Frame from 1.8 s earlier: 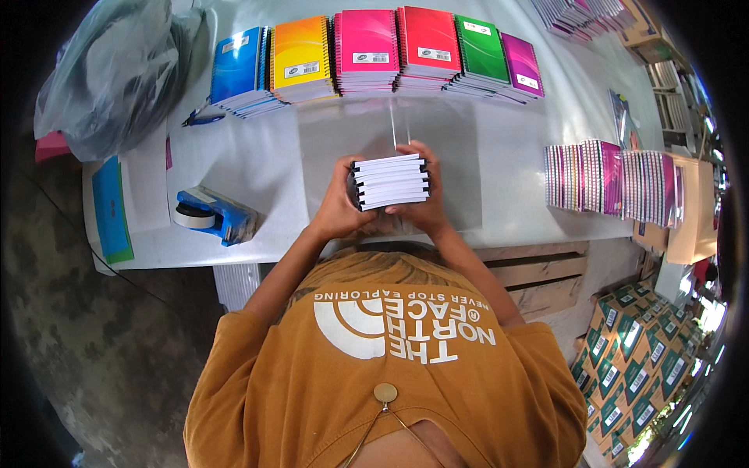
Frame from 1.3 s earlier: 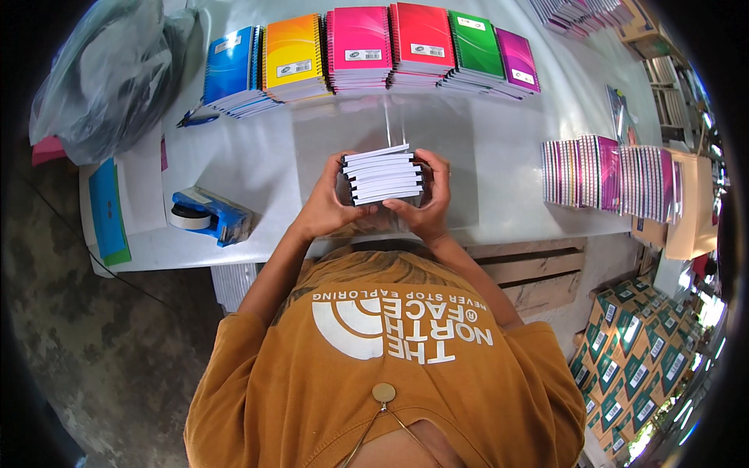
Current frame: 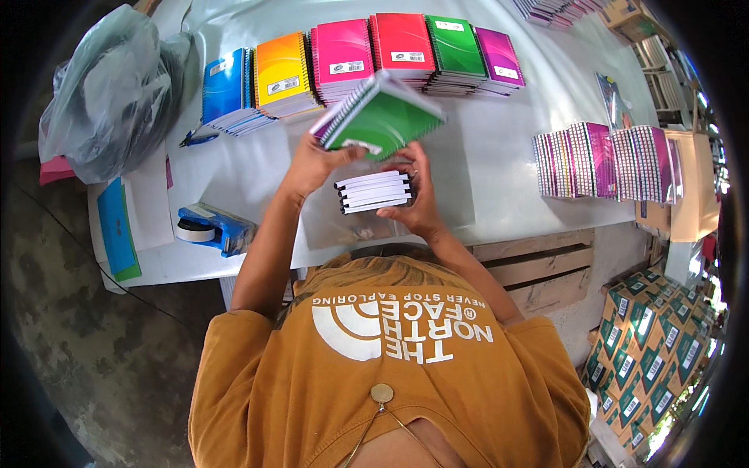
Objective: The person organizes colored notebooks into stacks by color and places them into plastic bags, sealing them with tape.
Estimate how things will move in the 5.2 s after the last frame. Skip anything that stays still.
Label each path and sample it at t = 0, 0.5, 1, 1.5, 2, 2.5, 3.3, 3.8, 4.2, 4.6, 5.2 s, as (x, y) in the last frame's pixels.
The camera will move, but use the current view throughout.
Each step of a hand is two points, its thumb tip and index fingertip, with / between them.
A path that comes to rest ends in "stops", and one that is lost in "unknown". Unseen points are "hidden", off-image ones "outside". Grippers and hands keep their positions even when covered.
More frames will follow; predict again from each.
stack of spiral notebooks with blue cover: (374, 192) (371, 183) (378, 190) (380, 193) (384, 166) (384, 164) (380, 162) (380, 162) (387, 165) (380, 176) (375, 174)
clear plastic wrapping sheet: (380, 222) (380, 222) (380, 222) (380, 222) (380, 222) (380, 222) (383, 172) (386, 169) (391, 171) (384, 175) (384, 173)
left hand: (360, 147)/(354, 116) (353, 223)/(352, 135) (385, 235)/(352, 161) (384, 219)/(360, 176) (396, 196)/(380, 174) (372, 155)/(337, 149) (329, 174)/(311, 162) (336, 187)/(326, 195) (395, 180)/(389, 170) (359, 142)/(355, 116) (336, 105)/(330, 103)
right hand: (377, 213)/(400, 149) (376, 218)/(383, 155) (370, 223)/(397, 155) (373, 224)/(394, 170) (386, 185)/(403, 173) (404, 146)/(420, 140) (428, 162)/(435, 152) (439, 161)/(445, 167) (397, 170)/(406, 177) (386, 180)/(401, 182) (384, 179)/(398, 180)

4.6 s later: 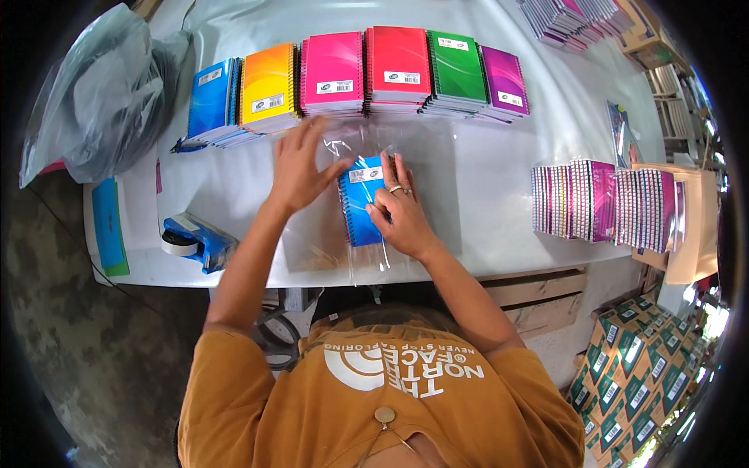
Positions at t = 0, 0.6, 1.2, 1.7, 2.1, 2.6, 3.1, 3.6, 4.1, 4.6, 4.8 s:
stack of spiral notebooks with blue cover: (366, 201) (361, 199) (374, 191) (368, 186) (371, 183) (370, 186) (365, 188) (368, 184) (362, 176) (363, 187) (366, 183)
clear plastic wrapping sheet: (367, 205) (369, 203) (377, 205) (365, 210) (364, 210) (364, 208) (369, 216) (367, 207) (362, 186) (370, 209) (371, 205)
blue tape dispenser: (198, 242) (198, 242) (198, 242) (193, 244) (208, 217) (213, 224) stops
left hand: (345, 166)/(342, 138) (322, 128)/(316, 124) (380, 210)/(358, 158) (229, 233)/(202, 252) (204, 226)/(217, 230) (199, 240)/(208, 236) (359, 188)/(326, 201) outside (425, 447)/(418, 413) (337, 171)/(304, 159) (342, 177)/(330, 158)
right hand: (371, 207)/(387, 211) (368, 206)/(383, 207) (374, 205)/(380, 202) (386, 207)/(378, 213) (382, 205)/(367, 165) (381, 210)/(365, 163) (372, 209)/(359, 161) (378, 212)/(361, 161) (376, 213)/(359, 164) (369, 213)/(360, 152) (369, 193)/(400, 143)

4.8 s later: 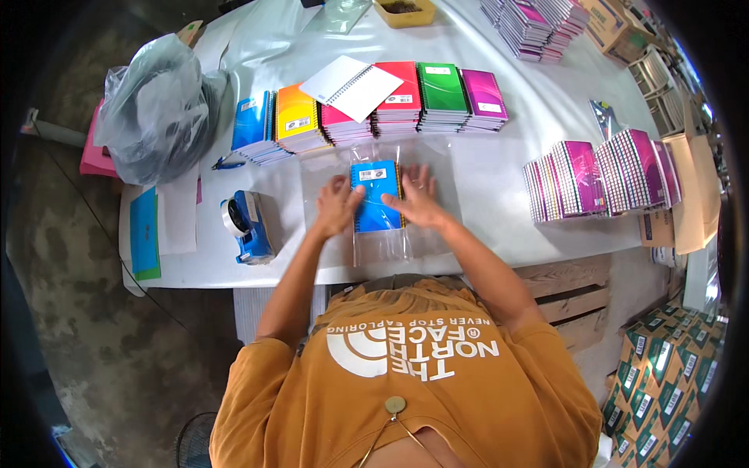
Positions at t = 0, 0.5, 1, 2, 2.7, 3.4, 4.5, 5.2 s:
stack of spiral notebooks with blue cover: (377, 195) (370, 190) (366, 186) (366, 175) (361, 182) (362, 180) (361, 184) (351, 184)
clear plastic wrapping sheet: (378, 204) (371, 197) (367, 193) (366, 175) (359, 184) (362, 184) (362, 186) (352, 187)
left hand: (355, 187)/(345, 176) (342, 179)/(338, 170) (340, 196)/(313, 156) (373, 203)/(335, 158) (329, 202)/(330, 183) (233, 249)/(244, 252) (361, 194)/(368, 216) (335, 194)/(317, 167)
right hand: (378, 199)/(402, 158) (369, 217)/(388, 149) (365, 208)/(379, 157) (365, 204)/(361, 174) (364, 194)/(356, 181) (375, 192)/(366, 187) (379, 198)/(362, 176) (370, 200)/(369, 145)

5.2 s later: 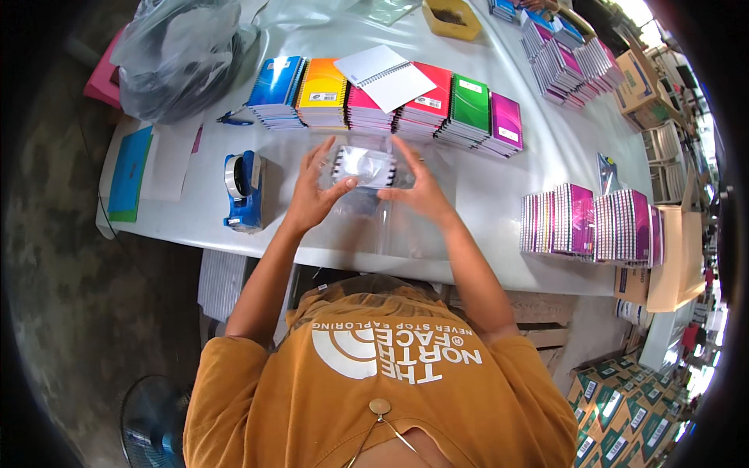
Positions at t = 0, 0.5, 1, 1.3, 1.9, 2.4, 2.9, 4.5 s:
stack of spiral notebooks with blue cover: (364, 170) (360, 175) (360, 177) (360, 174) (357, 164) (357, 164) (348, 157) (344, 166)
clear plastic wrapping sheet: (364, 173) (360, 179) (360, 183) (360, 179) (357, 164) (357, 167) (348, 157) (344, 166)
left hand: (347, 175)/(335, 143) (302, 176)/(298, 133) (322, 181)/(313, 137) (279, 144)/(270, 113) (361, 191)/(359, 171) (354, 149)/(323, 108) (351, 192)/(358, 175) (330, 196)/(307, 180)
right hand: (379, 190)/(392, 137) (390, 203)/(420, 144) (356, 215)/(400, 151) (349, 205)/(399, 151) (369, 157)/(391, 133) (357, 190)/(353, 165) (363, 175)/(359, 161) (357, 181)/(350, 158)

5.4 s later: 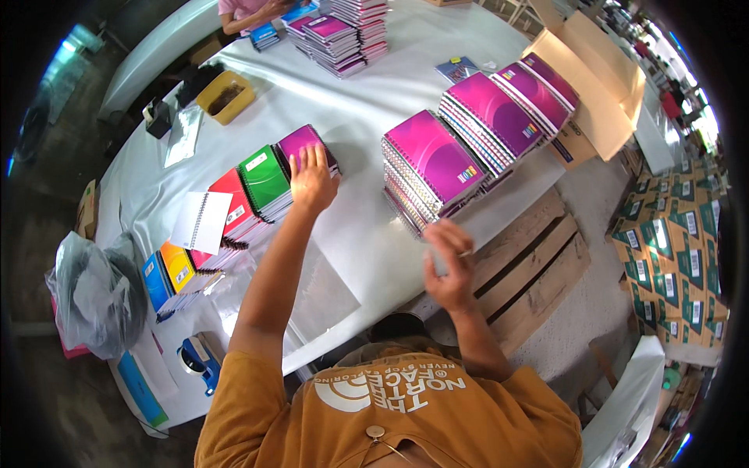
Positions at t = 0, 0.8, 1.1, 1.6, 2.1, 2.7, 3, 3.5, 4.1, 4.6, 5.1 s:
pink spiral notebook: (201, 221) (201, 221) (201, 221) (201, 221) (201, 221) (201, 221) (201, 221) (202, 224) (194, 221) (301, 288) (312, 264)
bunch of purple spiral notebooks: (304, 149) (354, 251) (340, 258) (346, 278) (339, 277) (316, 287) (328, 320) (343, 311) (326, 301) hidden hidden
pair of green spiral notebooks: (264, 178) (262, 174) (246, 164) (305, 273) (298, 271) (252, 284) (306, 288) (320, 277) (302, 269) (277, 318) (279, 284)
left hand: (328, 173)/(318, 143) (292, 196)/(279, 173) (262, 176)/(256, 162) (330, 310)/(328, 284) (329, 305)/(315, 278) (257, 289)/(245, 282) (268, 287)/(277, 260) (197, 231)/(184, 227) (195, 240)/(183, 223) (261, 288)/(272, 276) (240, 232)/(239, 215)
right hand: (428, 251)/(425, 233) (368, 227)/(355, 224) (362, 232)/(345, 230) (340, 241)/(321, 242) (328, 265)/(315, 254) (326, 249)/(306, 253) (317, 272)/(308, 264) (341, 257)/(328, 256) (324, 251)/(315, 244) (318, 251)/(296, 260) (327, 237)/(310, 244)

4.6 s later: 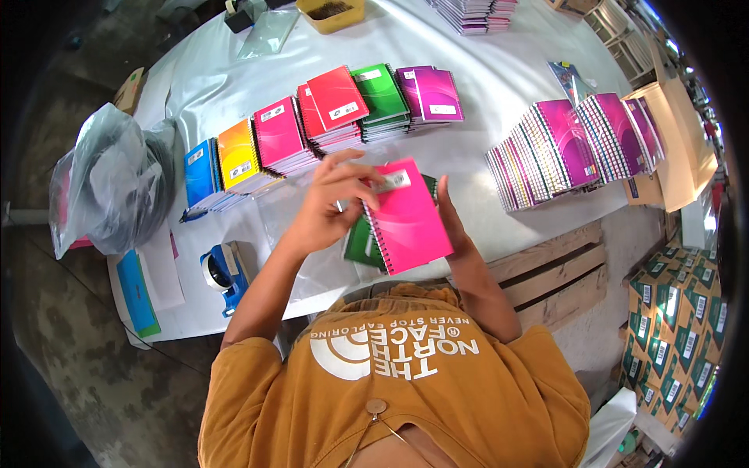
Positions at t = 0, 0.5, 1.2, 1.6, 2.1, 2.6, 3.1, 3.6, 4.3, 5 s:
pink spiral notebook: (407, 216) (412, 196) (348, 245) (323, 220) hidden hidden hidden hidden hidden hidden
bunch of purple spiral notebooks: hidden hidden hidden (341, 200) (359, 234) (343, 198) (336, 243) (324, 201) (327, 219) (317, 272)
pair of green spiral notebooks: (364, 242) (371, 206) (327, 228) (315, 220) hidden hidden hidden hidden hidden hidden
red spiral notebook: (337, 97) (352, 93) (362, 206) (343, 222) (353, 230) (360, 237) hidden hidden hidden hidden
yellow spiral notebook: (238, 154) (238, 154) (256, 171) (340, 244) (363, 248) (370, 190) (347, 213) (350, 157) hidden hidden
red spiral notebook: (307, 111) (307, 111) (307, 111) (307, 111) (307, 111) (314, 109) (370, 224) (346, 203) (378, 218) (354, 216)
yellow spiral notebook: hidden hidden (229, 158) (229, 158) (229, 158) (229, 158) (229, 158) (260, 155) (353, 210) (344, 202)
blue spiral notebook: (200, 172) (200, 172) (200, 172) (200, 172) (200, 172) (200, 172) (200, 172) (200, 172) (200, 168) (334, 240)
left hand: (353, 204)/(378, 193) (341, 136)/(349, 117) (252, 208)/(246, 193) (333, 255)/(315, 207) (364, 258)/(349, 233) (333, 133)/(320, 106) (326, 170)/(336, 144) (280, 211)/(276, 192) (244, 180)/(215, 156) (291, 234)/(278, 200)
right hand: (428, 184)/(392, 186) (435, 174)/(408, 176) (395, 179)/(364, 186) (354, 246)/(352, 203) (357, 259)/(361, 223) (381, 189)/(369, 185) (387, 191)/(359, 206) (366, 190)/(354, 186) (365, 215)/(356, 202) (352, 232)/(332, 223)

